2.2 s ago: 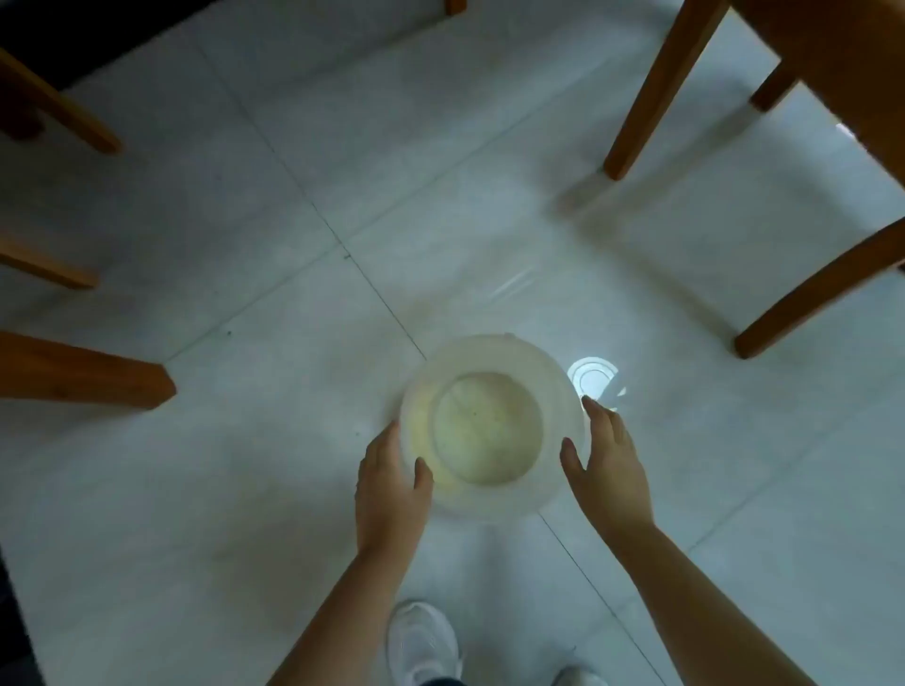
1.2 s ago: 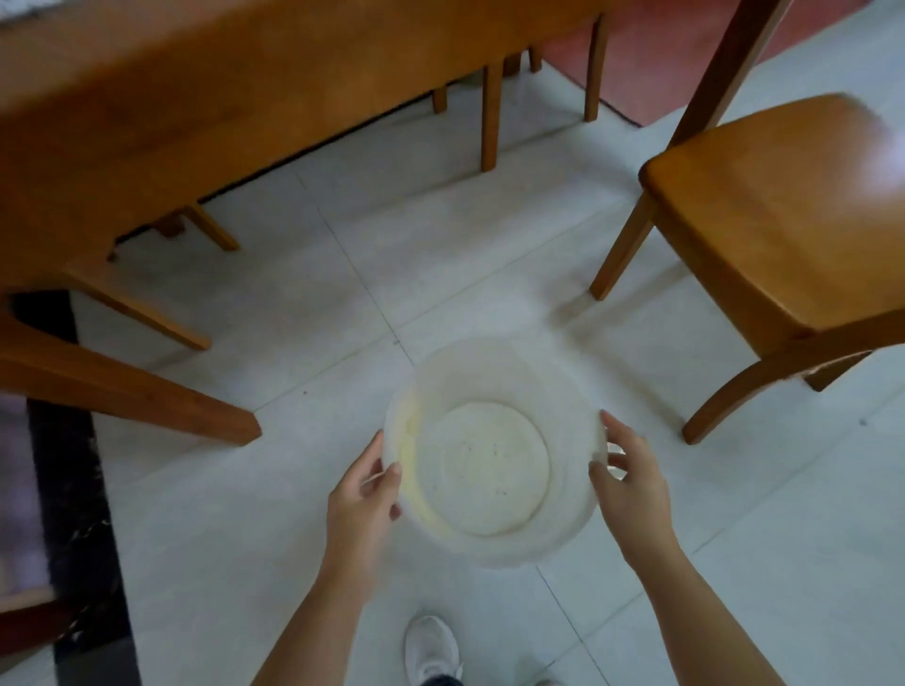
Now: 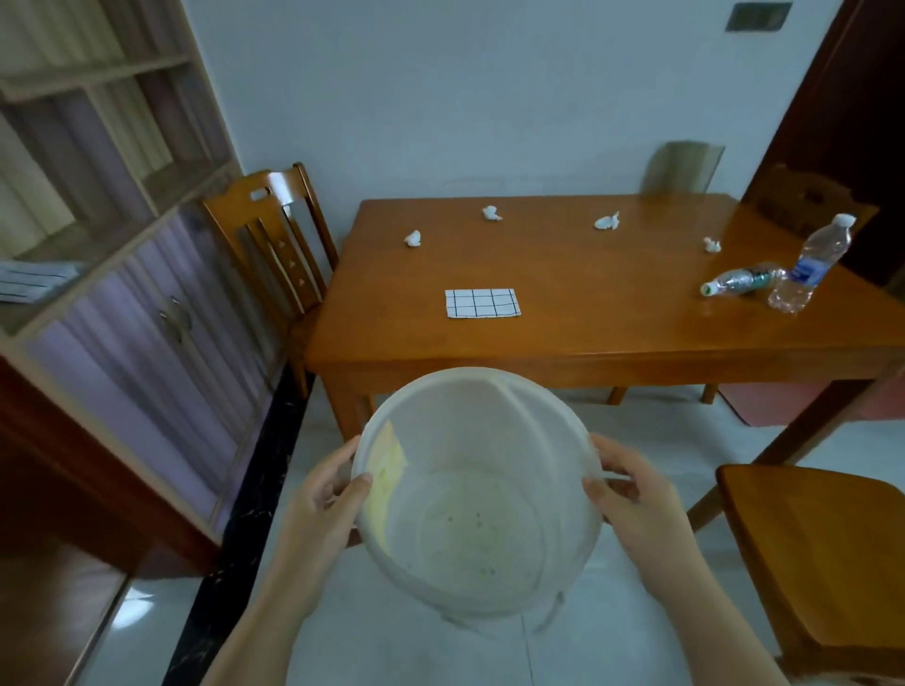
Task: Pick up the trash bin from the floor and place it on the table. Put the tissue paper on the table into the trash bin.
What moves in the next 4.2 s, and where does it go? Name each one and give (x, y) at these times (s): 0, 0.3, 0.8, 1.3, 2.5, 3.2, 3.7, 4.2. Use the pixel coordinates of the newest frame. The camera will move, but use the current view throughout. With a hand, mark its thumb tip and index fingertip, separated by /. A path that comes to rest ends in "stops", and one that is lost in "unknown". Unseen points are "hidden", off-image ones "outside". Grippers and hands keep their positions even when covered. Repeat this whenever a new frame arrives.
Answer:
translucent plastic bucket: (477, 494) (391, 424) (341, 338) (380, 258) (396, 220) (398, 222) (421, 221) (434, 215)
folded white checkered napkin: (482, 303) (482, 303) (482, 303) (482, 303) (480, 300) (482, 297) (487, 234) (444, 211)
left hand: (368, 474)/(371, 433) (286, 400)/(288, 357) (253, 318)/(251, 283) (313, 230)/(302, 203) (364, 202)/(357, 183) (367, 205)/(358, 188) (382, 208)/(375, 189) (400, 200)/(394, 185)
right hand: (582, 476)/(580, 435) (496, 405)/(492, 371) (432, 325)/(431, 293) (446, 260)/(446, 243) (470, 308)/(473, 296) (481, 301)/(481, 301) (502, 240)/(498, 236) (467, 214)/(465, 209)

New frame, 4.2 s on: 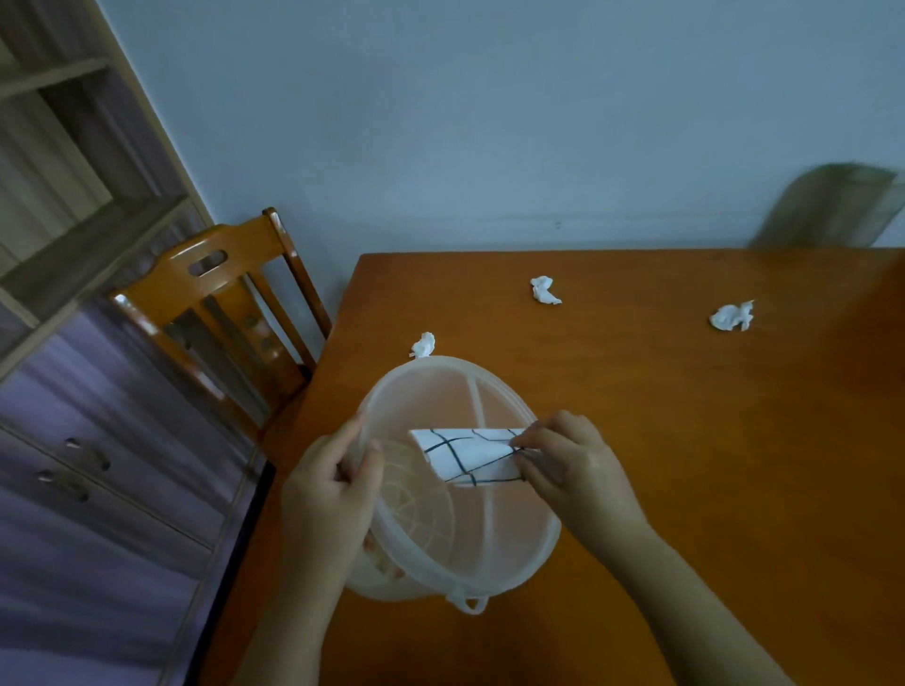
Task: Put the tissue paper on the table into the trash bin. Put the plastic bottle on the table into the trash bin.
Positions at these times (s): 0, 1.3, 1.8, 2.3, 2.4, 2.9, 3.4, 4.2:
translucent plastic bucket: (450, 481) outside outside outside outside outside outside outside
folded white checkered napkin: (472, 455) outside outside outside outside outside outside outside
left hand: (373, 448)/(363, 406) outside outside outside outside outside outside outside
right hand: (522, 461)/(518, 447) outside outside outside outside outside outside outside

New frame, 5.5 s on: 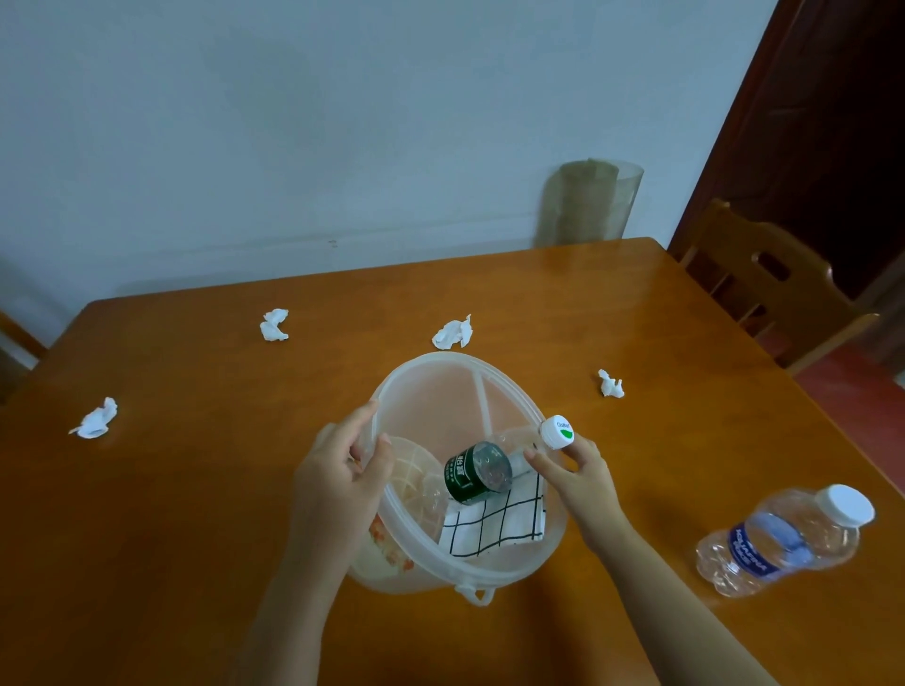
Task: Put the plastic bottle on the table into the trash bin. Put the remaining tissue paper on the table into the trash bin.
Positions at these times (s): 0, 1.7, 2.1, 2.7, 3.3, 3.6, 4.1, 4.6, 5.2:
translucent plastic bucket: (460, 474) (608, 472) (566, 463) (505, 448) (486, 447) (484, 449) (487, 444) (498, 362) (503, 353)
folded white checkered napkin: (498, 518) (651, 528) (609, 511) (547, 488) (536, 482) (536, 484) (543, 476) (542, 380) (544, 369)
green-label plastic bottle: (492, 465) (637, 478) (595, 467) (532, 451) (514, 460) (511, 462) (517, 458) (519, 377) (524, 366)
blue-label plastic bottle: (781, 540) (783, 483) (694, 439) (578, 382) (496, 415) (490, 421) (492, 415) (491, 348) (493, 349)
left hand: (387, 434)/(377, 393) (528, 411)/(530, 377) unknown
right hand: (521, 447)/(537, 427) (836, 466)/(883, 436) unknown

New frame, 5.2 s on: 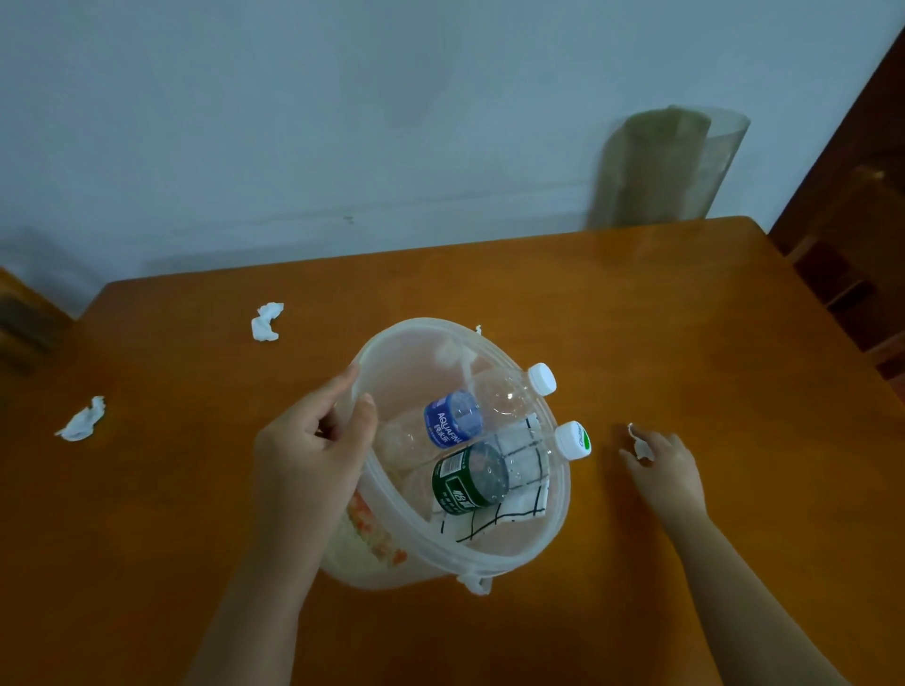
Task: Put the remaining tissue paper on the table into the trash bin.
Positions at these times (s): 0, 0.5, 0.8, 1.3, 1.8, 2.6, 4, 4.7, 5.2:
translucent plastic bucket: (452, 453) (444, 474) (377, 507) (180, 617) outside (138, 408) (182, 401) outside outside
folded white checkered napkin: (512, 485) (496, 514) (448, 528) (256, 641) outside (194, 418) (233, 406) (51, 645) outside
green-label plastic bottle: (485, 474) (473, 498) (421, 522) (223, 622) outside (168, 420) (207, 412) (10, 653) outside
blue-label plastic bottle: (465, 414) (455, 432) (392, 458) (185, 553) outside (143, 373) (188, 370) outside outside
small crumpled white tissue: (641, 446) (619, 507) (585, 547) (340, 601) outside hidden hidden hidden hidden
crumpled white tissue: (458, 352) (458, 352) (458, 352) (458, 352) (458, 352) (458, 352) (437, 423) (144, 562) outside
left hand: (369, 400)/(357, 354) (356, 435)/(339, 384) (260, 489)/(250, 440) (53, 606)/(55, 545) outside (48, 374)/(38, 339) (101, 378)/(89, 345) outside outside
right hand: (622, 450)/(638, 425) (616, 515)/(613, 497) (576, 552)/(578, 536) (335, 608)/(310, 609) (49, 668)/(17, 631) (398, 397)/(408, 372) (437, 430)/(444, 415) (161, 570)/(103, 587) outside

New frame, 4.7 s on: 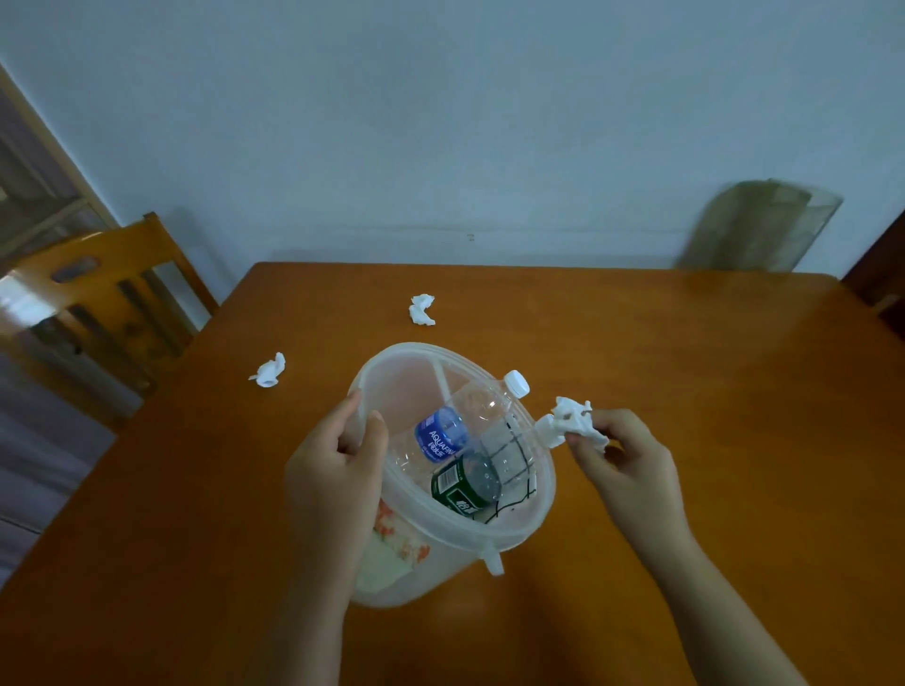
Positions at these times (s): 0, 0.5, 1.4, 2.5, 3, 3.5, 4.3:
translucent plastic bucket: (448, 467) (364, 590) outside outside outside outside (81, 262)
folded white checkered napkin: (509, 474) (445, 629) outside outside outside outside (91, 282)
green-label plastic bottle: (474, 478) (402, 613) outside outside outside outside (83, 277)
blue-label plastic bottle: (451, 429) (365, 537) outside outside outside outside (97, 250)
small crumpled white tissue: hidden hidden hidden hidden outside outside (54, 270)
crumpled white tissue: (573, 423) (406, 540) hidden hidden hidden hidden hidden
left hand: (379, 414)/(363, 381) (278, 545)/(248, 496) outside outside outside outside (66, 227)/(68, 205)
right hand: (567, 436)/(567, 430) (403, 545)/(396, 521) outside outside outside outside (240, 361)/(263, 346)

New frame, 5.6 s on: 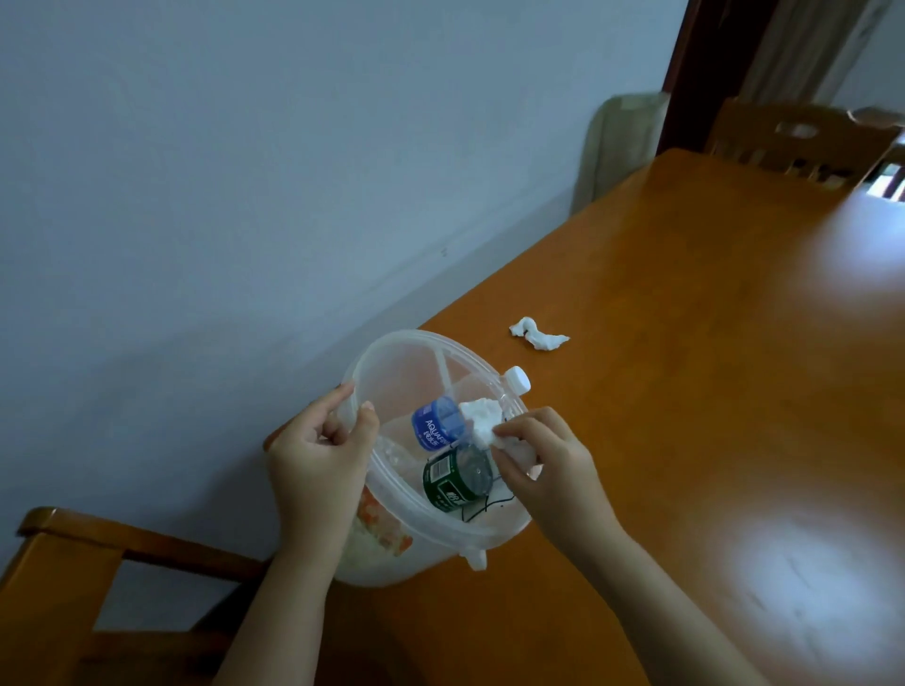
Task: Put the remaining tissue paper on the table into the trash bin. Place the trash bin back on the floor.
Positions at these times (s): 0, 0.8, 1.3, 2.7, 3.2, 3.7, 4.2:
translucent plastic bucket: (436, 455) (429, 325) (436, 306) (504, 459) (561, 591) outside outside
folded white checkered napkin: (491, 498) (471, 329) (470, 314) (570, 475) outside outside outside
green-label plastic bottle: (464, 474) (450, 333) (450, 316) (533, 476) (610, 639) outside outside
blue-label plastic bottle: (448, 419) (434, 300) (439, 286) (516, 419) (605, 545) outside outside
small crumpled white tissue: hidden hidden hidden (459, 499) (502, 633) outside outside
crumpled white tissue: hidden hidden hidden (468, 518) (510, 658) outside outside
crumpled white tissue: (482, 420) (437, 371) (439, 351) (509, 529) (562, 682) outside outside
crumpled white tissue: (537, 335) (537, 335) (527, 329) (593, 399) (586, 558) outside outside
left hand: (367, 405)/(346, 368) (371, 288)/(359, 258) (385, 267)/(380, 247) (421, 422)/(412, 393) (456, 496)/(464, 483) (510, 588)/(515, 574) outside
right hand: (494, 448)/(490, 430) (544, 344)/(549, 328) (535, 347)/(533, 330) (609, 436)/(608, 426) (644, 629)/(652, 583) outside outside

